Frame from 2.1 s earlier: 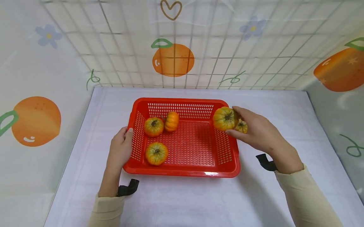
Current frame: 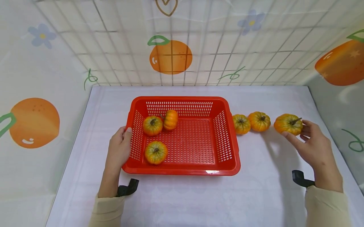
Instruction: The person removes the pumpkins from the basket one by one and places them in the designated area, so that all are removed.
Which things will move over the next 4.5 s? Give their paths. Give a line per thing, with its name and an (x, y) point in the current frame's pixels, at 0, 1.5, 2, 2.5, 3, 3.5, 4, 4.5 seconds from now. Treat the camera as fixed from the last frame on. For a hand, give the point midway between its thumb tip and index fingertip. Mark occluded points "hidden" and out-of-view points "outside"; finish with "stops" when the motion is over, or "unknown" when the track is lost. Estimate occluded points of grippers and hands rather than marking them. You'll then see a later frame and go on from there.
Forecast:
small orange-green pumpkin: (288, 125) (280, 123) stops
right hand: (301, 126) (293, 125) (296, 124) (283, 107) (230, 104) (187, 117) (180, 120) (181, 122)

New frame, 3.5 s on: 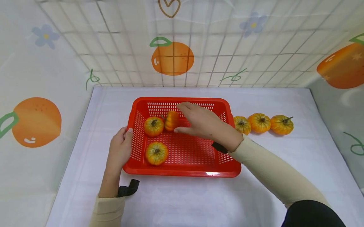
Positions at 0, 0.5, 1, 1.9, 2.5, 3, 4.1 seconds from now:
small orange-green pumpkin: (172, 120) (171, 121) (172, 123) (173, 124) (175, 125) (176, 126) (183, 128)
right hand: (188, 118) (181, 121) (182, 123) (184, 124) (186, 125) (186, 126) (195, 128)

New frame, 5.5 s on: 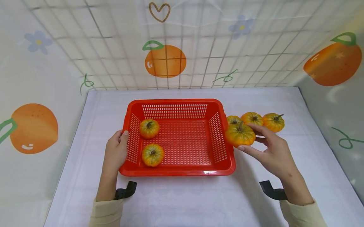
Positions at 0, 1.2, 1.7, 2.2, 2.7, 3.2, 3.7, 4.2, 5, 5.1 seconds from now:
small orange-green pumpkin: (240, 135) (243, 145) stops
right hand: (251, 135) (253, 144) (251, 146) (254, 144) (243, 131) (199, 124) (165, 142) (165, 151) stops

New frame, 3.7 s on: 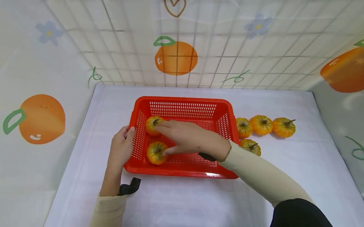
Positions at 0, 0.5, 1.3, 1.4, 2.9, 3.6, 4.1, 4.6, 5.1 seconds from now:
small yellow-orange pumpkin: (157, 153) (157, 153) (157, 153) (157, 154) (160, 149) (159, 142) (164, 135) (194, 131) (231, 130)
right hand: (171, 141) (170, 150) (170, 151) (170, 151) (173, 147) (172, 140) (180, 132) (208, 129) (244, 131)

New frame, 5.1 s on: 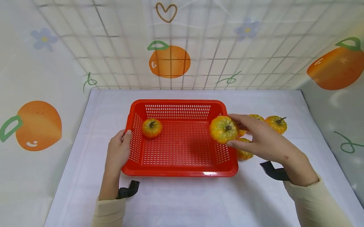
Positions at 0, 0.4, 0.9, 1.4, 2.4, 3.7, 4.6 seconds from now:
small yellow-orange pumpkin: (224, 129) (259, 129) (269, 138) (267, 143) (263, 144) stops
right hand: (237, 130) (269, 128) (281, 138) (280, 144) (277, 144) (276, 139) (275, 128)

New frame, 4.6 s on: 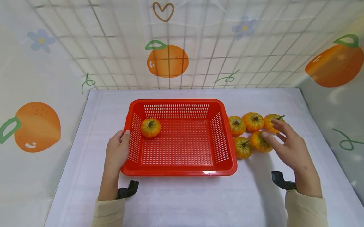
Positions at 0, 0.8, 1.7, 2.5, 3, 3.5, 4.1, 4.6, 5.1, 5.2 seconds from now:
small orange pumpkin: (151, 128) (151, 128) (151, 128) (150, 128) (150, 129) (150, 131) (150, 130) (151, 123) (155, 121) (158, 120)
right hand: (273, 126) (213, 106) (169, 120) (167, 126) (165, 128) (166, 129) (166, 128) (168, 122) (172, 119) (176, 119)

